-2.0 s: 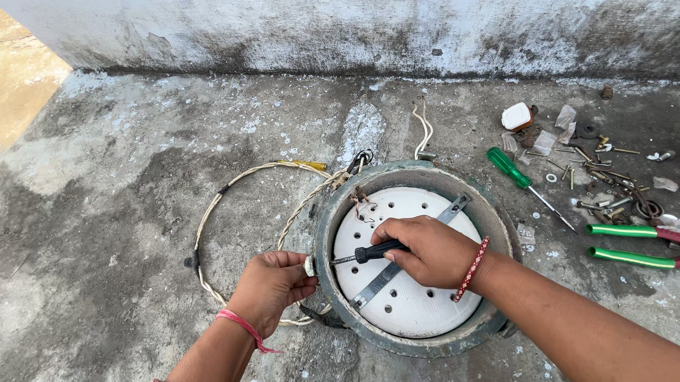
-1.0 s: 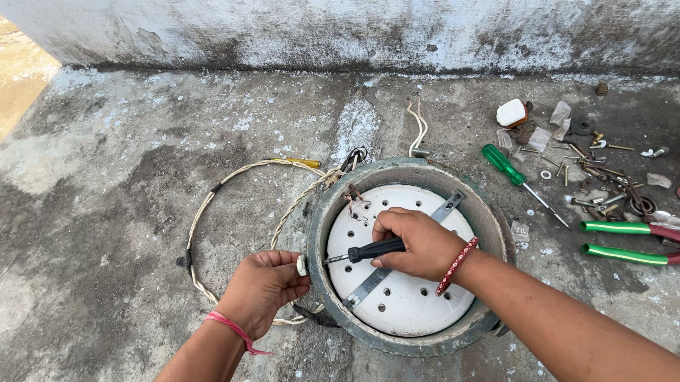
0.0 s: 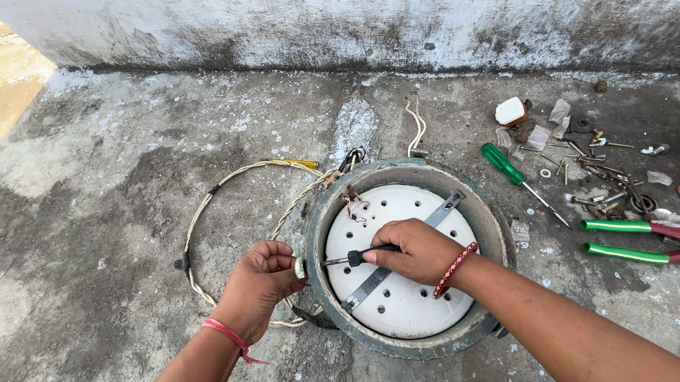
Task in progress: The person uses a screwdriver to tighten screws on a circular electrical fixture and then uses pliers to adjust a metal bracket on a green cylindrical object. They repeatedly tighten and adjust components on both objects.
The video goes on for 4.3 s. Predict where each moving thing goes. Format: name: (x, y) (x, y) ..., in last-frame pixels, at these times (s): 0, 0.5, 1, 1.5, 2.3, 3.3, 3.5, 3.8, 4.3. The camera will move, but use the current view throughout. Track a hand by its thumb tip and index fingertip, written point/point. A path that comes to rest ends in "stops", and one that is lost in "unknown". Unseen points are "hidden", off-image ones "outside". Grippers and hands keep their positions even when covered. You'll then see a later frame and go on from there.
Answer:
black-handled screwdriver: (359, 257) (362, 260) (360, 258) (360, 257) (360, 258) (333, 234) stops
left hand: (299, 276)/(293, 255) (298, 276)/(294, 256) (295, 271)/(298, 259) (299, 271)/(299, 276) (295, 266)/(298, 272) (312, 269)/(313, 270) (313, 273)/(316, 269) (312, 274)/(314, 270) (307, 268)/(310, 276)
right hand: (367, 260)/(380, 259) (366, 273)/(376, 257) (366, 272)/(376, 253) (365, 271)/(374, 253) (365, 273)/(372, 254) (296, 256)/(341, 263) (300, 268)/(340, 259) (305, 267)/(337, 256) (309, 257)/(334, 254)

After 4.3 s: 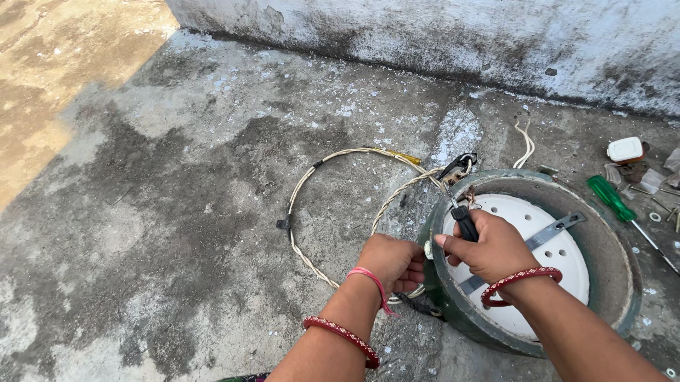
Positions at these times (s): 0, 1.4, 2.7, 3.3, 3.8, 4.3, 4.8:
right hand: (437, 240)/(458, 243) (425, 261)/(453, 244) (450, 240)/(461, 237) (450, 241)/(460, 236) (425, 257)/(456, 244) stops

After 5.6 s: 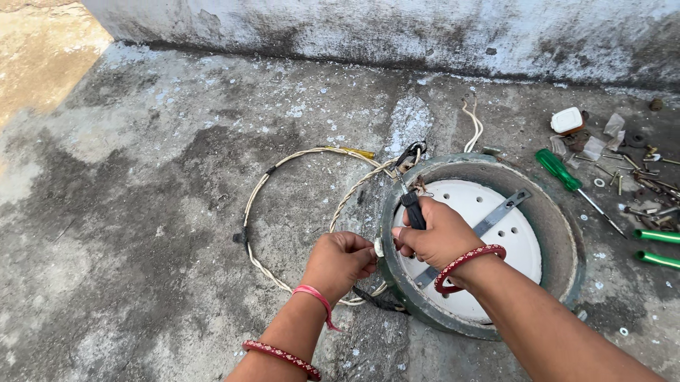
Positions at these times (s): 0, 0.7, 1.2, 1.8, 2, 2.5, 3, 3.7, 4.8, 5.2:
black-handled screwdriver: (412, 208) (419, 198) (435, 242) (431, 240) stops
right hand: (394, 232)/(404, 229) (409, 222)/(414, 223) (445, 253)/(442, 240) (446, 250)/(440, 231) (444, 250)/(439, 231) (443, 248)/(440, 234) (437, 249)/(427, 236) (435, 248)/(434, 231) (437, 248)/(430, 228) (435, 248)/(435, 233)

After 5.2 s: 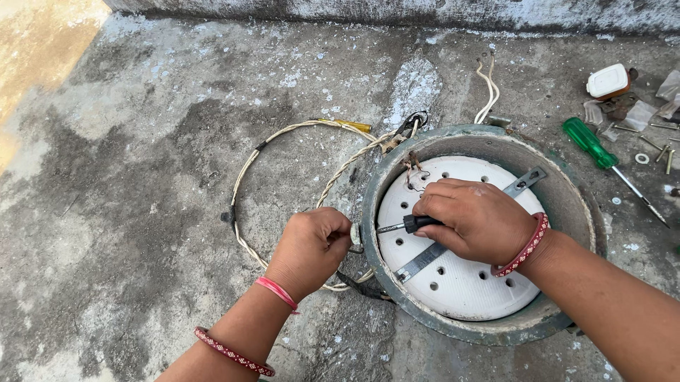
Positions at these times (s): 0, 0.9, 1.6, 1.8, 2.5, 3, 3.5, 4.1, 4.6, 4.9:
left hand: (345, 240)/(345, 238) (344, 239)/(349, 234) (344, 240)/(348, 231) (344, 243)/(351, 225) (344, 241)/(353, 225) (350, 240)/(353, 246) (353, 245)/(356, 238) (352, 242)/(356, 238) (351, 246)/(358, 240) (347, 238)/(351, 234)
right hand: (421, 235)/(423, 217) (421, 236)/(414, 214) (417, 238)/(422, 222) (417, 238)/(420, 222) (417, 237)/(422, 224) (418, 243)/(422, 223) (418, 244)/(421, 222) (417, 243)/(421, 224) (414, 243)/(426, 238) (425, 243)/(421, 222)

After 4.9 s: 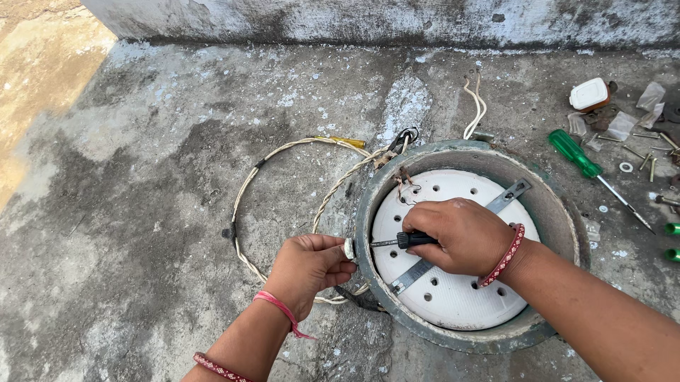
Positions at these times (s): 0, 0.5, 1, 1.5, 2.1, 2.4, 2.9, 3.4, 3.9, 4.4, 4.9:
black-handled screwdriver: (409, 240) (403, 238) (404, 240) (355, 243) (384, 225) (459, 209) (522, 255) (668, 286) outside outside outside
round green metal fixture with white perforated plate: (472, 246) (472, 246) (472, 246) (455, 252) (461, 243) (459, 236) (391, 254) (465, 302) (507, 324) (516, 322) (508, 320)
left hand: (340, 250)/(345, 246) (343, 255)/(344, 257) (335, 257)/(333, 258) (329, 244)/(335, 228) (340, 210)/(340, 209) (353, 209)/(342, 199) (381, 253)/(324, 170) (493, 295)/(483, 249) (528, 305)/(534, 241) (553, 306)/(482, 223) (566, 325)/(523, 242)
right hand: (414, 254)/(410, 233) (408, 251)/(408, 233) (403, 256)/(407, 243) (356, 285)/(390, 253) (393, 248)/(419, 225) (448, 229)/(470, 213) (442, 232)/(486, 225) (537, 260)/(560, 231) (566, 251)/(563, 219) (561, 246)/(547, 217) (576, 232)/(560, 225)

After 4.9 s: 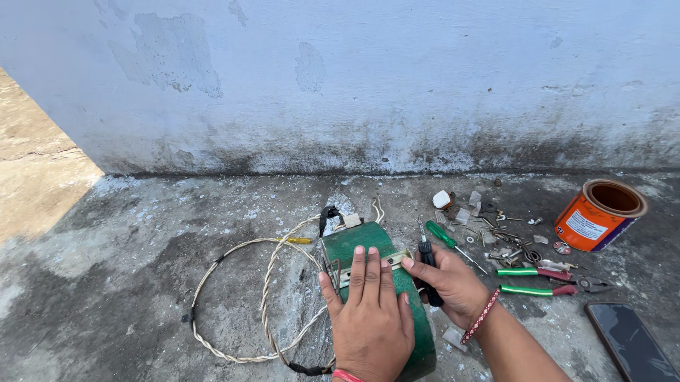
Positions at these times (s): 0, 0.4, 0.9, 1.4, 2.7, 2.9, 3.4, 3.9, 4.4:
black-handled screwdriver: (426, 258) (483, 293) (498, 318) stops
round green metal fixture with white perforated plate: (379, 297) (384, 294) (385, 282) (382, 276) (378, 301) stops
pliers with green and red handles: (549, 281) (549, 281) (522, 282) (529, 265) (453, 211) (446, 214) (421, 212) (408, 218) (407, 218)
left hand: (402, 295)/(382, 263) (406, 294)/(384, 254) (398, 281)/(377, 249) (401, 287)/(380, 251) (411, 307)/(384, 271) stops
right hand: (406, 259)/(406, 261) (475, 304)/(486, 307) (536, 293)/(522, 274) (540, 292)/(530, 271) (456, 216)/(441, 157) (446, 217)/(434, 160) (432, 218)/(410, 205) (433, 238)/(424, 238) (442, 234)/(435, 238)

